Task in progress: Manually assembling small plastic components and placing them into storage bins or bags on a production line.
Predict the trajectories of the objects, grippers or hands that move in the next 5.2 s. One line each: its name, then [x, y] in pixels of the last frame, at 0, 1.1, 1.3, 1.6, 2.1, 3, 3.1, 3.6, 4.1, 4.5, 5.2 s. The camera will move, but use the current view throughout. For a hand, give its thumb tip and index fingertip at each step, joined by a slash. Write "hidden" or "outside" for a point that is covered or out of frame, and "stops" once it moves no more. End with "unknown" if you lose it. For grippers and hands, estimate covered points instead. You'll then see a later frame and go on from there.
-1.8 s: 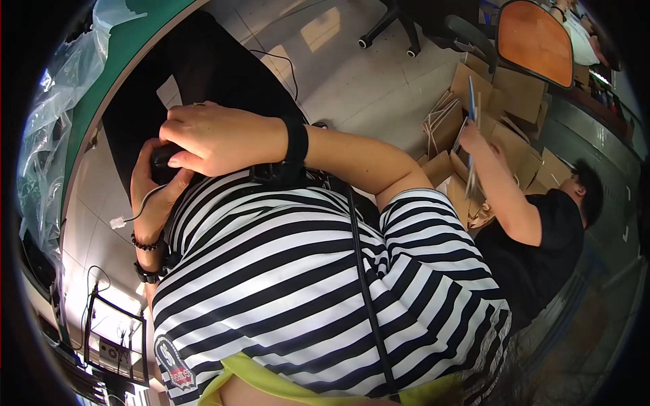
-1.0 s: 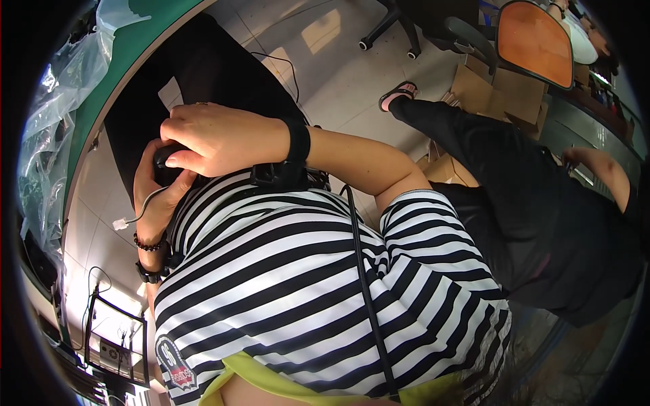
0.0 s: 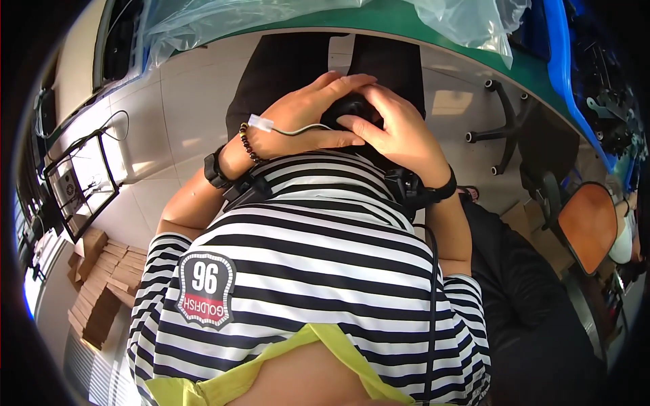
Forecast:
black lamp unit with white cable: [350, 112] [367, 102] [356, 97] [325, 100] [329, 119] [345, 120] [345, 120] [341, 116] [344, 117] [342, 113] [338, 104]
left hand: [354, 134]/[372, 83] [349, 122]/[379, 71] [343, 111]/[370, 78] [320, 103]/[339, 93] [325, 116]/[332, 117] [348, 125]/[352, 116] [349, 126]/[351, 117] [341, 124]/[343, 115] [342, 124]/[342, 117] [339, 117]/[340, 112] [336, 106]/[337, 102]
right hand: [345, 121]/[352, 92] [375, 120]/[394, 90] [373, 121]/[386, 88] [563, 16]/outside unknown

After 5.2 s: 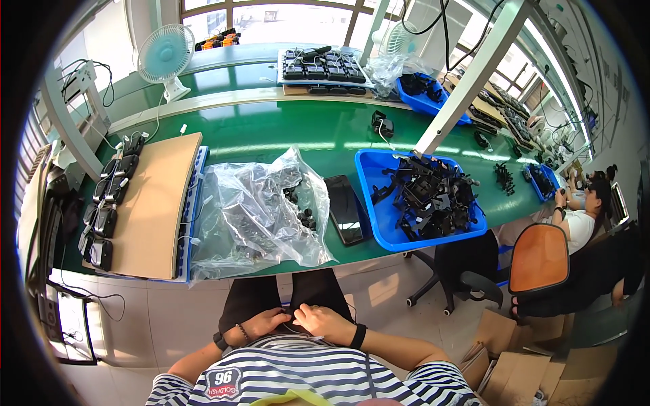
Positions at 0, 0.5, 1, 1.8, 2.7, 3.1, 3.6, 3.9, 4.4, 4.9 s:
right hand: [296, 325]/[304, 320] [292, 318]/[298, 313] [296, 326]/[304, 319] [297, 327]/[303, 318] [290, 323]/[292, 314] stops

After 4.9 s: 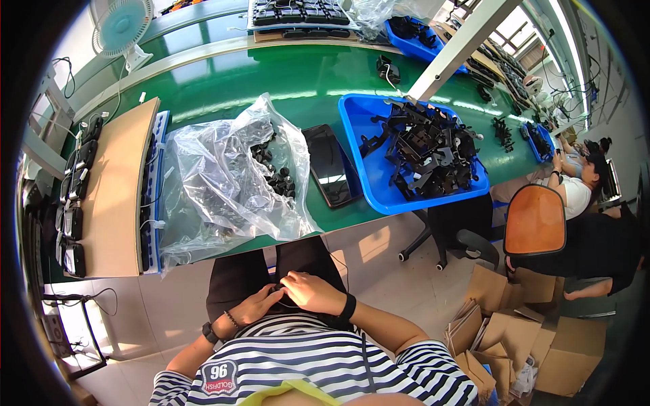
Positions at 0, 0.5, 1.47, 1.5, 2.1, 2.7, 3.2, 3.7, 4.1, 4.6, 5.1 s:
black lamp unit with white cable: [280, 290] [284, 292] [284, 289] [283, 290] [285, 289] [286, 290] [284, 292] [296, 289] stops
left hand: [281, 293]/[275, 287] [284, 295]/[280, 287] [283, 295]/[280, 287] [283, 295]/[280, 287] [281, 292]/[278, 286] [285, 294]/[279, 287] [283, 297]/[280, 285] [288, 291]/[286, 284] stops

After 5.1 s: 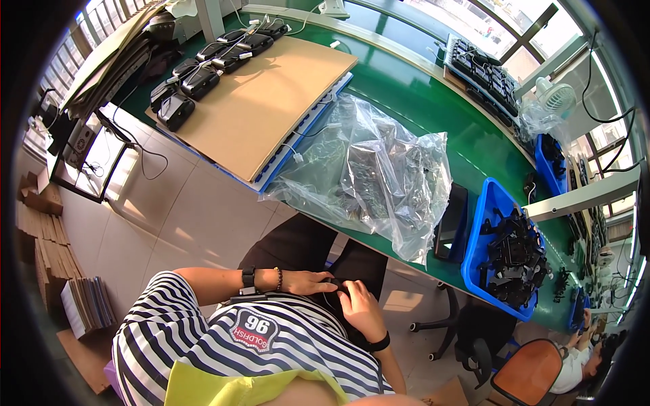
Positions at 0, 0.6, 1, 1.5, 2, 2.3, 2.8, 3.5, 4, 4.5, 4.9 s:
black lamp unit with white cable: [336, 285] [348, 287] [486, 130] [445, 96] [432, 95] [432, 95] [432, 95] [432, 95] hidden hidden hidden
black lamp unit with white cable: [164, 94] [164, 94] [164, 94] [164, 94] [178, 88] [174, 83] [157, 45] [214, 33] [329, 289] [295, 282] [309, 270]
black mounting bracket: hidden hidden hidden hidden hidden hidden hidden hidden [490, 224] [491, 225] [501, 233]
left hand: [337, 288]/[332, 279] [345, 276]/[349, 278] [306, 287]/[336, 277] [137, 115]/[138, 105] [173, 105]/[172, 80] [174, 95]/[170, 76] [170, 50]/[165, 46] [199, 22]/[216, 22] [323, 303]/[338, 276] [296, 292]/[294, 277] [311, 269]/[311, 264]
right hand: [340, 293]/[345, 285] [342, 295]/[354, 283] [493, 134]/[485, 127] [454, 94]/[456, 98] [480, 108]/[480, 104] [456, 133]/[453, 129] [459, 178]/[453, 171] [444, 220]/[437, 212] [524, 241]/[520, 238] [486, 227]/[488, 223] [521, 248]/[517, 231]

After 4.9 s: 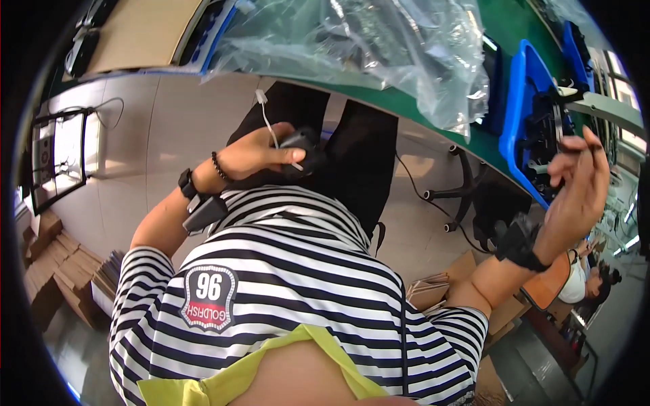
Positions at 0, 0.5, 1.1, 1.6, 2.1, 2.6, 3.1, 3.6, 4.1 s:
black lamp unit with white cable: [302, 153] [314, 135] [313, 136] [312, 140] [309, 151] [310, 147] [317, 154] stops
black mounting bracket: [562, 120] [348, 163] [338, 150] [326, 157] [330, 162] stops
left hand: [303, 154]/[303, 145] [310, 127]/[319, 126] [318, 130]/[322, 129] [313, 133]/[315, 129] [316, 155]/[315, 145] [324, 161]/[320, 143] [330, 176]/[334, 148] [339, 180]/[339, 150] [342, 183]/[337, 153]
right hand: [583, 150]/[578, 125] [359, 170]/[362, 161] [331, 179]/[318, 165] [333, 191]/[319, 179] [452, 80]/[458, 64] [487, 82]/[499, 68] [349, 161]/[345, 144] [348, 162]/[343, 148] [340, 162]/[346, 150]

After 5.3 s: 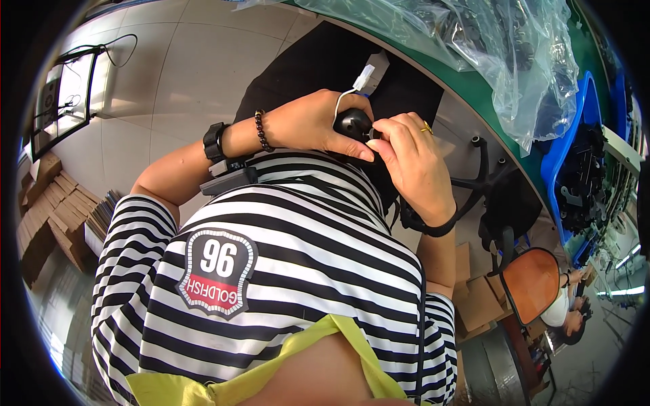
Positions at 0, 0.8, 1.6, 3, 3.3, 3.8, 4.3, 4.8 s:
right hand: [374, 142]/[378, 127] [367, 113]/[387, 114] [373, 131]/[386, 123] [370, 136]/[380, 126] [376, 138]/[383, 123] [365, 137]/[378, 130] [365, 132]/[380, 127] [368, 133]/[385, 129]

